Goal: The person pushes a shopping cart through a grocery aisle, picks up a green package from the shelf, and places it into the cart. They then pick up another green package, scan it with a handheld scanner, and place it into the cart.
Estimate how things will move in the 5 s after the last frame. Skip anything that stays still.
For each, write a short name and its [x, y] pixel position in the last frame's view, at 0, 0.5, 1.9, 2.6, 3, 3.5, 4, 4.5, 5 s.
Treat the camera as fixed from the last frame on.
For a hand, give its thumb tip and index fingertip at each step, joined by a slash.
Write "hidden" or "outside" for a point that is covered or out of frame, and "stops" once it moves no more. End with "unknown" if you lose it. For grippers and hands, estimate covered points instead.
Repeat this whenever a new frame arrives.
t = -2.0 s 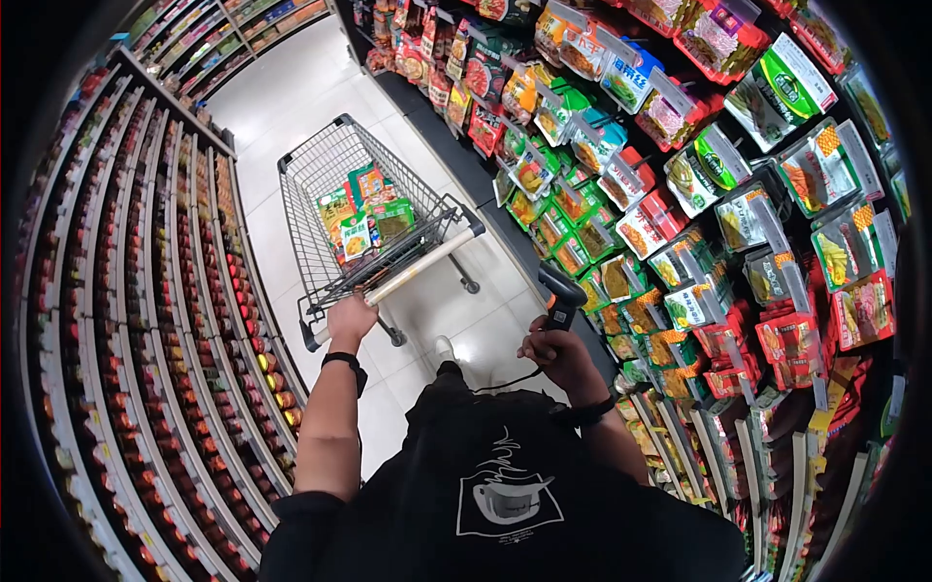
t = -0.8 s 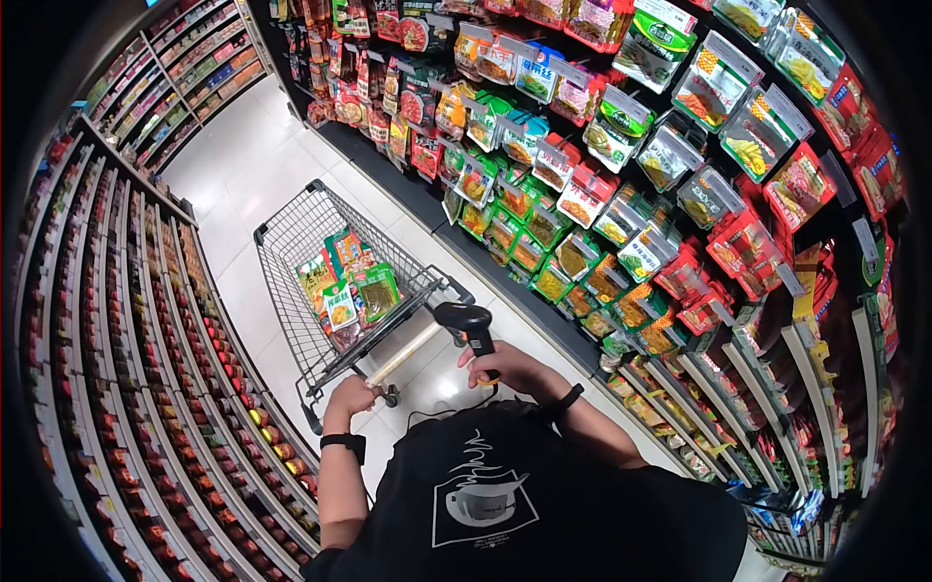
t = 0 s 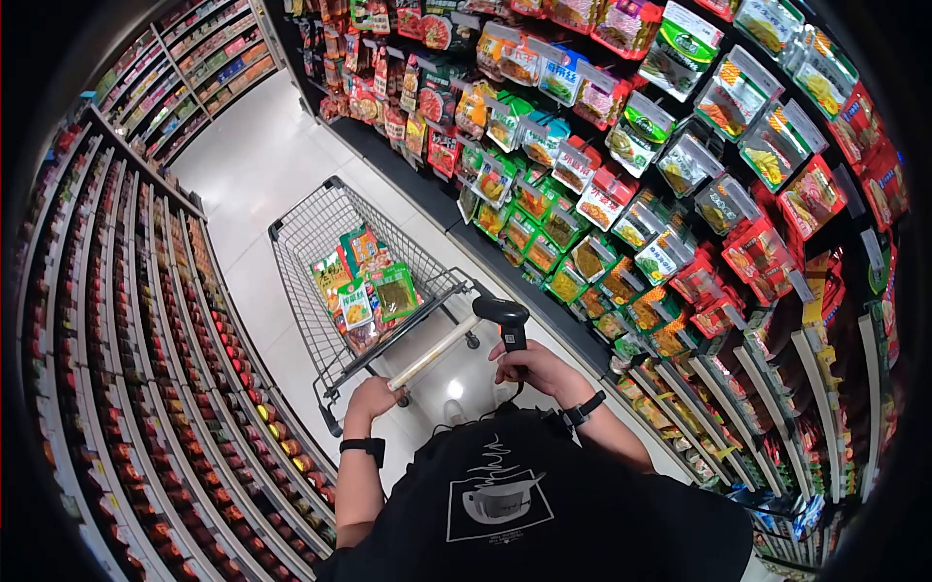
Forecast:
metal shopping cart: [367, 287] [367, 285] [369, 288] [370, 288] [367, 291] [367, 295] [370, 294] [387, 297] [398, 296]
black handheld barcode scanner: [505, 322] [491, 319] [500, 325] [506, 332] [512, 350] [518, 376] [534, 379] [590, 384] [614, 376]
left hand: [407, 392]/[394, 396] [401, 390]/[390, 393] [399, 393]/[389, 393] [400, 393]/[391, 390] [402, 391]/[390, 386] [410, 393]/[404, 370] [416, 380]/[401, 380] stops
right hand: [503, 361]/[493, 359] [492, 357]/[482, 356] [501, 363]/[489, 361] [505, 370]/[493, 368] [502, 389]/[494, 385] [500, 413]/[495, 407] [515, 416]/[510, 408] [575, 423]/[565, 421] [602, 414]/[590, 408]

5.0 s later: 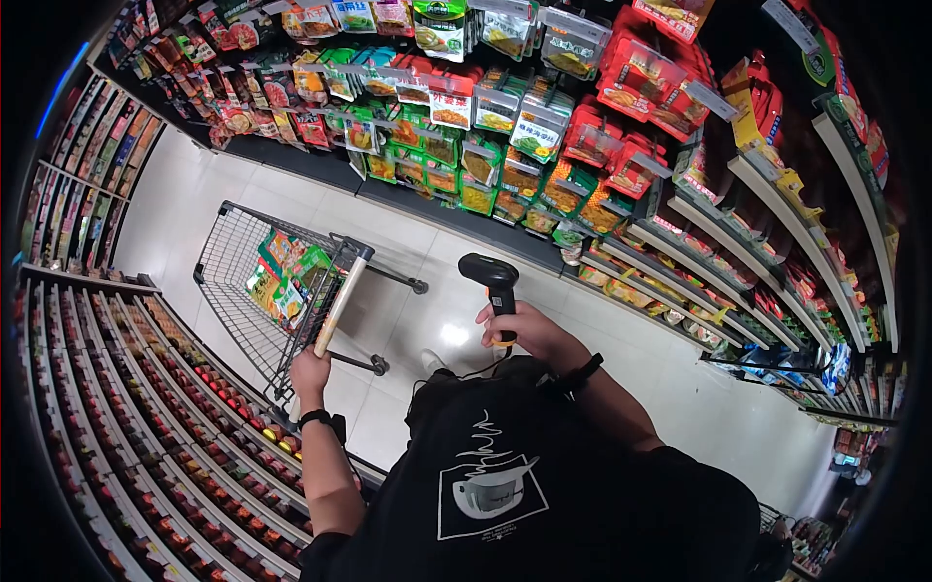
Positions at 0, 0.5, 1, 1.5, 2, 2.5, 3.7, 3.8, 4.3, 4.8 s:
black handheld barcode scanner: [494, 281] [514, 281] [527, 274] [525, 275] [525, 278] [524, 277] [524, 274] [524, 274] [521, 271] [463, 257]
right hand: [493, 328]/[481, 324] [513, 323]/[503, 321] [523, 316]/[512, 313] [517, 313]/[509, 313] [519, 315]/[511, 314] [521, 315]/[512, 315] [521, 311]/[510, 313] [521, 310]/[510, 312] [520, 310]/[509, 310] [467, 300]/[455, 299]

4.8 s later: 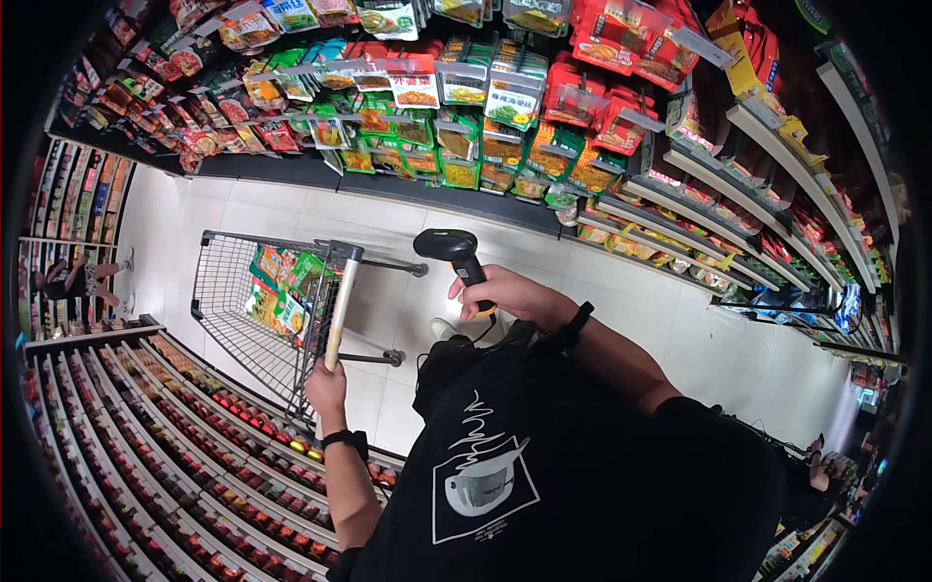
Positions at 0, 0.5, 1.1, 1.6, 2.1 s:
black handheld barcode scanner: [453, 253] [364, 271] [333, 291] [352, 269] [365, 276]
left hand: [336, 363]/[327, 366] [341, 348]/[328, 338] [367, 292]/[368, 283] [396, 274]/[387, 272] [409, 279]/[401, 280]
right hand: [465, 299]/[452, 298] [381, 315]/[380, 319] [388, 328]/[378, 315] [548, 200]/[549, 203] [563, 168]/[573, 162]

